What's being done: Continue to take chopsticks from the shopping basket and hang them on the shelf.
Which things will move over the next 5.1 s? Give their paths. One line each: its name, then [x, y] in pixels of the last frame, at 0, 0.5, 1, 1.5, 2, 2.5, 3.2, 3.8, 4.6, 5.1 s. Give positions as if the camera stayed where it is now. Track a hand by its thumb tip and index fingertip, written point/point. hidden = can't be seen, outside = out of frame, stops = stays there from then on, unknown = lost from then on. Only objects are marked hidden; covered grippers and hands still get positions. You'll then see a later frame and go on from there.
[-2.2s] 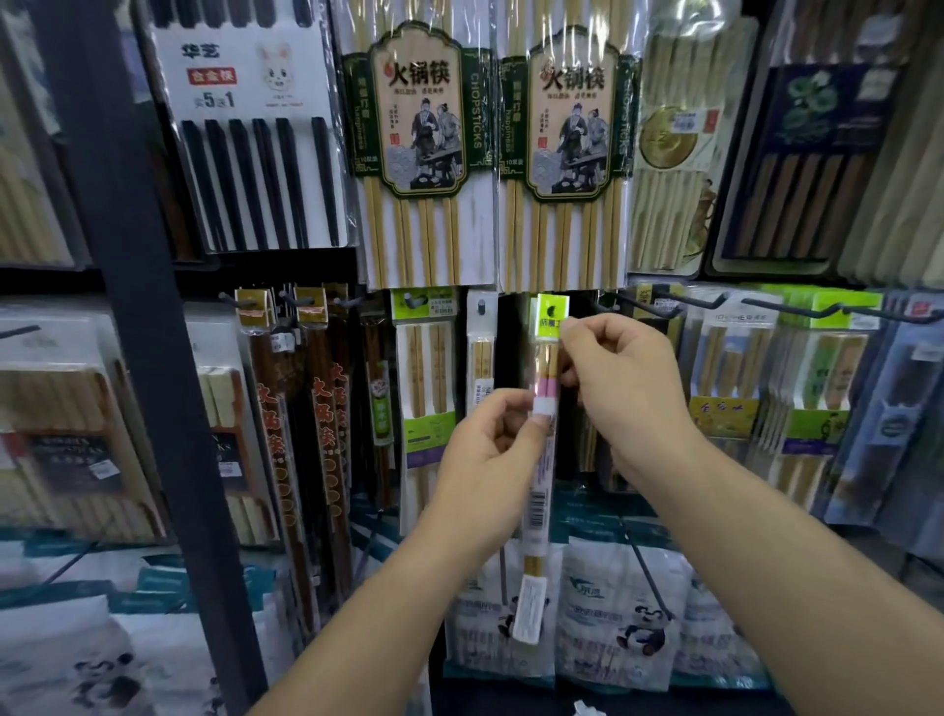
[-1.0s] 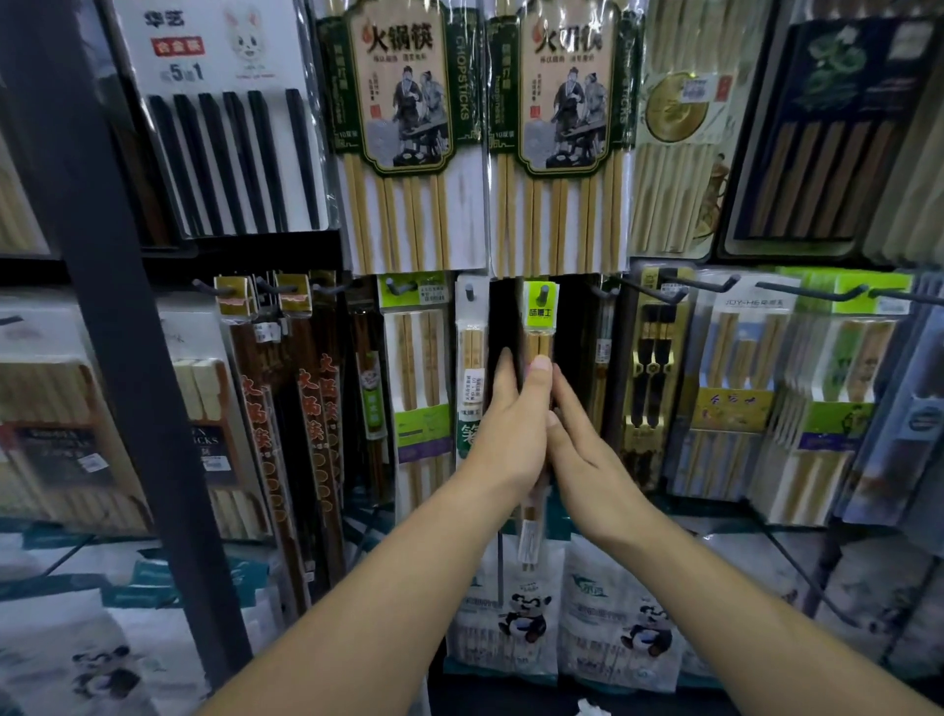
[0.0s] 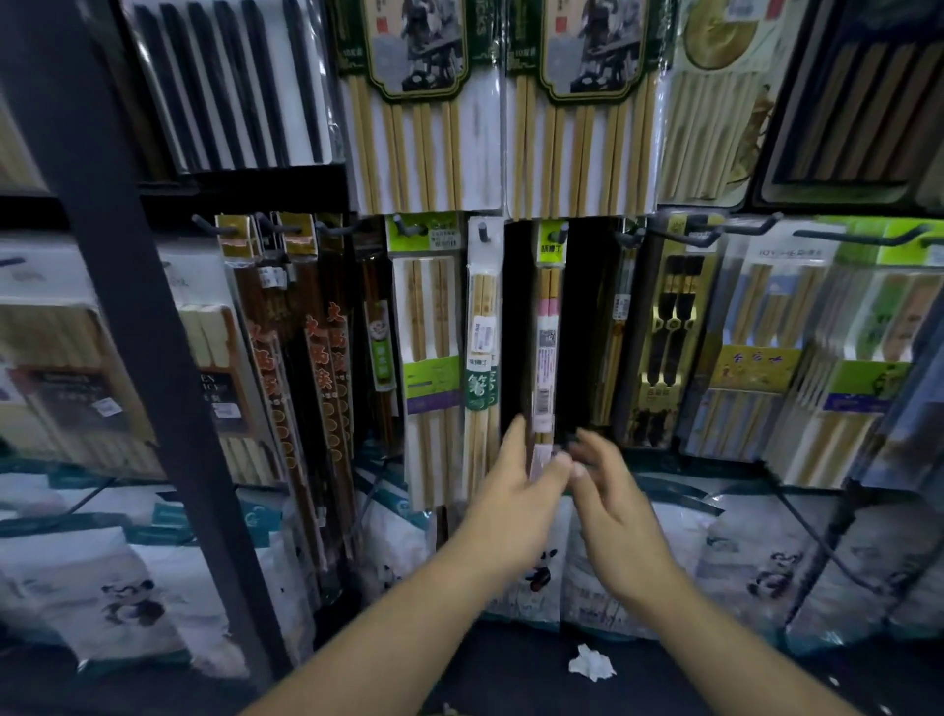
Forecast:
left hand: [565, 446]/[519, 404] outside outside outside outside outside outside outside outside [441, 662]/[454, 662]
right hand: [571, 460]/[570, 424] outside outside outside outside outside outside outside outside outside/[444, 650]

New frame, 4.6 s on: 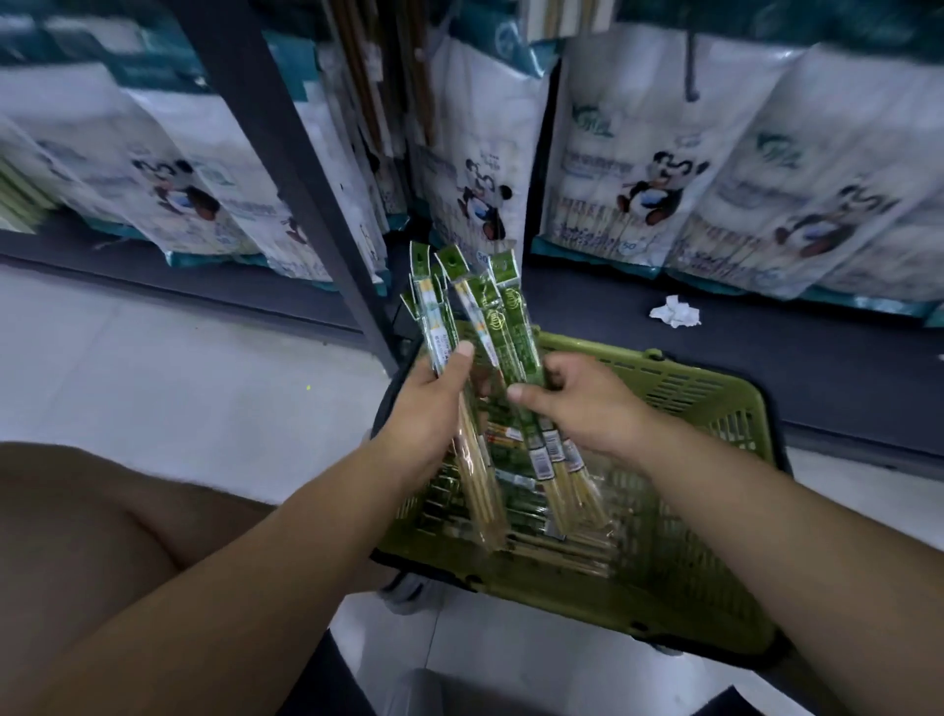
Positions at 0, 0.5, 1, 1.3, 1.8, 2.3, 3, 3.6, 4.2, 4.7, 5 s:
bunch of green chopstick packs: [457, 399] [564, 349] [789, 118] hidden outside outside outside hidden hidden hidden hidden
small bunch of green chopstick packs: [531, 399] [607, 364] hidden hidden hidden hidden hidden hidden hidden hidden hidden
left hand: [462, 340]/[466, 351] [588, 219]/[584, 245] outside unknown
right hand: [504, 390]/[513, 392] [572, 332]/[588, 210] outside unknown

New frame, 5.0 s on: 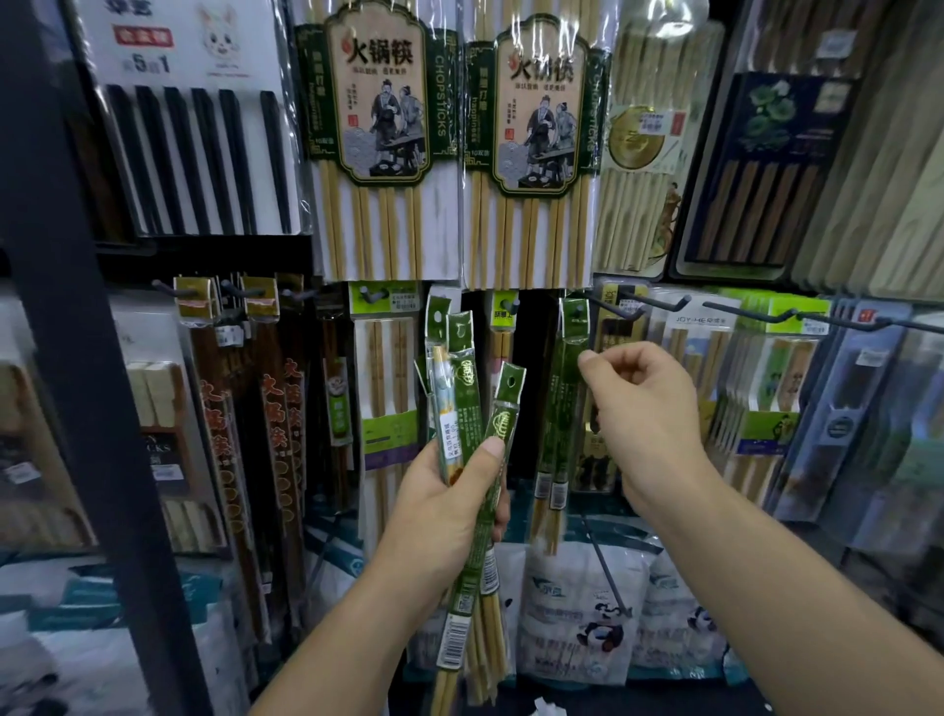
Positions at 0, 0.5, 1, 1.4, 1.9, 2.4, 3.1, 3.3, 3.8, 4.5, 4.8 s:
green chopstick pack: [475, 539] [502, 537] [567, 460] [569, 458] [556, 418] [553, 436] [553, 436] [553, 436] hidden hidden hidden
green-tagged chopstick pack with blue pattern: hidden hidden hidden hidden hidden [517, 505] [578, 469] [579, 469] [554, 425] [548, 431] [548, 431]
green chopstick pack: hidden hidden hidden hidden hidden [473, 512] [471, 518] [474, 519] [485, 516] [566, 480] [573, 476]
left hand: [504, 438]/[497, 456] [509, 444]/[513, 422] [492, 449]/[454, 418] [498, 448]/[495, 455] [503, 443]/[511, 452] [491, 440]/[506, 438] [491, 450]/[491, 446] [493, 448]/[465, 428] [513, 453]/[504, 460] [484, 443]/[498, 479] [493, 445]/[498, 470]
right hand: [585, 349]/[588, 365] [516, 391]/[508, 419] [589, 314]/[580, 351] [593, 314]/[582, 352] [588, 337]/[589, 370] [518, 369]/[517, 391] [580, 319]/[564, 348] [585, 315]/[567, 347] [586, 331]/[590, 361] [581, 320]/[568, 337] [582, 317]/[568, 346]

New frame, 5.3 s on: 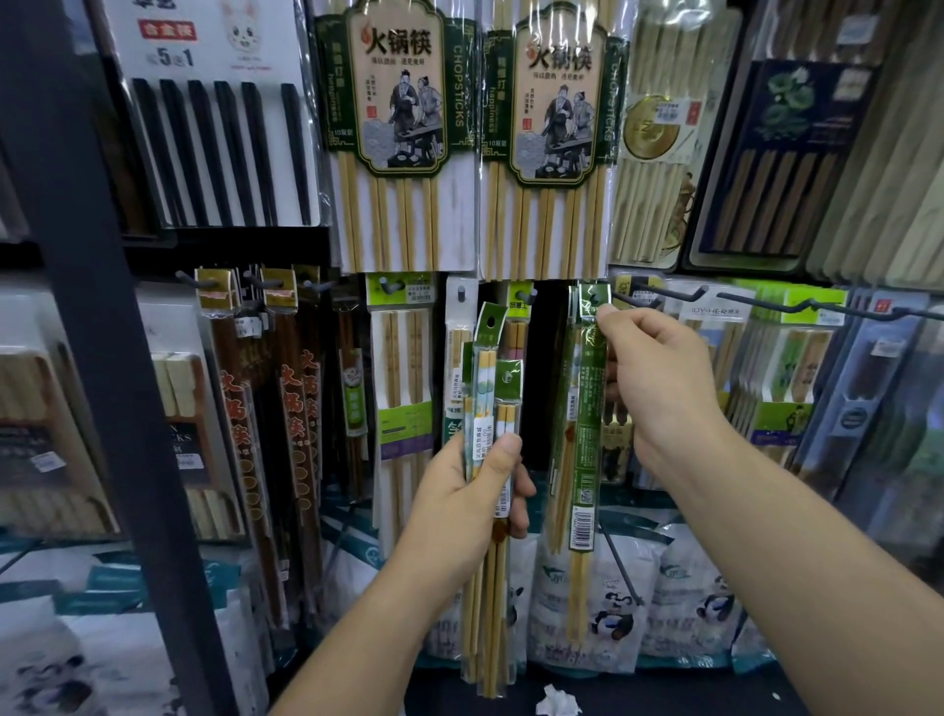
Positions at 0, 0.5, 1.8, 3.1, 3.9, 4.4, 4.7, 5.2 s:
bunch of green chopstick packs: [488, 499] [490, 500] [486, 513] [497, 519] [483, 527] [490, 525] hidden hidden
green chopstick pack: [586, 461] [578, 414] [566, 424] hidden hidden hidden hidden hidden
green-tagged chopstick pack with blue pattern: [501, 524] [504, 526] [591, 454] [574, 422] [574, 422] hidden hidden hidden
green-tagged chopstick pack with blue pattern: [481, 487] [483, 490] [488, 500] [521, 491] [594, 451] [566, 447] stops
green-tagged chopstick pack with blue pattern: hidden hidden hidden [490, 522] [479, 523] [501, 517] [532, 467] [557, 437]
left hand: [513, 433]/[516, 456] [528, 436]/[523, 447] [503, 434]/[514, 479] [527, 441]/[549, 478] [505, 439]/[518, 471] [510, 435]/[526, 451] [509, 441]/[517, 460] [510, 447]/[516, 469]
right hand: [600, 305]/[588, 340] [596, 334]/[601, 360] [606, 308]/[591, 340] [554, 347]/[544, 365] [608, 304]/[608, 354] [537, 358]/[531, 388] [590, 318]/[573, 340] [609, 296]/[594, 323]

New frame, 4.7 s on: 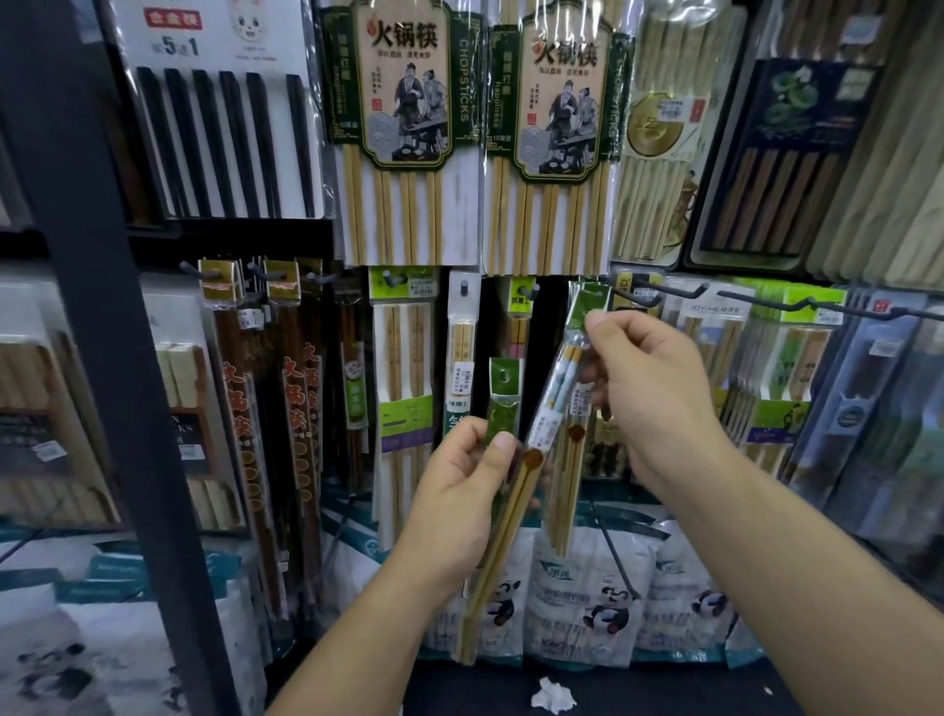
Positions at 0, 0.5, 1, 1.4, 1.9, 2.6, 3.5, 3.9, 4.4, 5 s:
green-tagged chopstick pack with blue pattern: [533, 461] [557, 431] [570, 438] [574, 416] hidden hidden hidden hidden hidden hidden
green chopstick pack: [487, 509] [490, 517] [494, 518] [489, 498] [552, 456] [555, 441] [558, 415] [546, 396] [552, 407] [552, 407]
left hand: [509, 435]/[517, 453] [510, 440]/[516, 463] [516, 443]/[523, 463] [511, 435]/[536, 439] [581, 400]/[616, 386] [583, 366]/[586, 352] [584, 339]/[567, 331] [565, 324]/[545, 329] [575, 444]/[533, 418] outside
right hand: [592, 313]/[574, 335] [611, 292]/[596, 319] [608, 301]/[593, 336] [601, 320]/[600, 340] [600, 321]/[589, 332] [609, 289]/[596, 327] [570, 407]/[582, 355] [553, 394]/[569, 343] [577, 499]/[578, 469] outside

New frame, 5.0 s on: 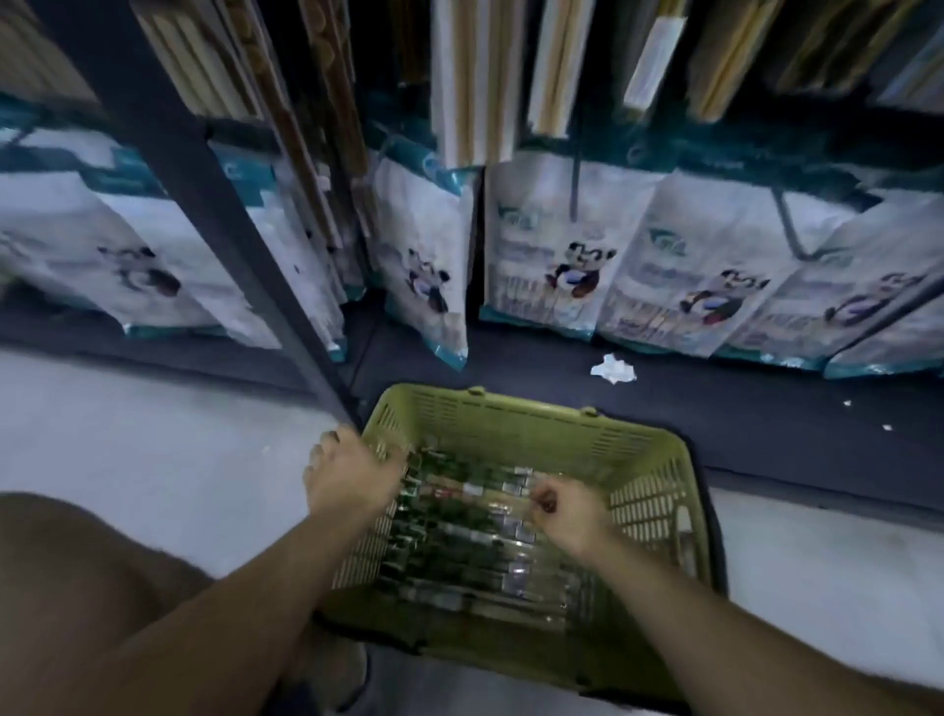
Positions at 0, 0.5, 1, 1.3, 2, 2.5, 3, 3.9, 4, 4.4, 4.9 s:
bunch of green chopstick packs: [479, 558] [479, 558] [479, 560] [480, 558] [392, 492] [342, 488] [347, 485] [383, 490] [389, 488] [369, 468] [355, 475]
small bunch of green chopstick packs: hidden hidden hidden hidden [473, 589] [473, 589] [476, 581] [440, 486] [420, 488] [383, 474] [372, 476]
left hand: [397, 443]/[351, 439] [373, 450]/[359, 459] [372, 451]/[358, 461] [372, 452]/[359, 461] [401, 438]/[410, 453] [366, 437]/[352, 455] [372, 440]/[355, 444] [415, 436]/[412, 442] [423, 440]/[421, 440] [394, 425]/[391, 438] [393, 437]/[386, 439]
right hand: [530, 511]/[524, 508] [478, 568]/[490, 533] [467, 585]/[476, 546] [473, 567]/[477, 548] [385, 513]/[385, 515] [464, 603]/[473, 575] [468, 611]/[476, 592] [438, 494]/[436, 492] [415, 493]/[425, 502] [425, 485]/[427, 502] [491, 564]/[490, 547]

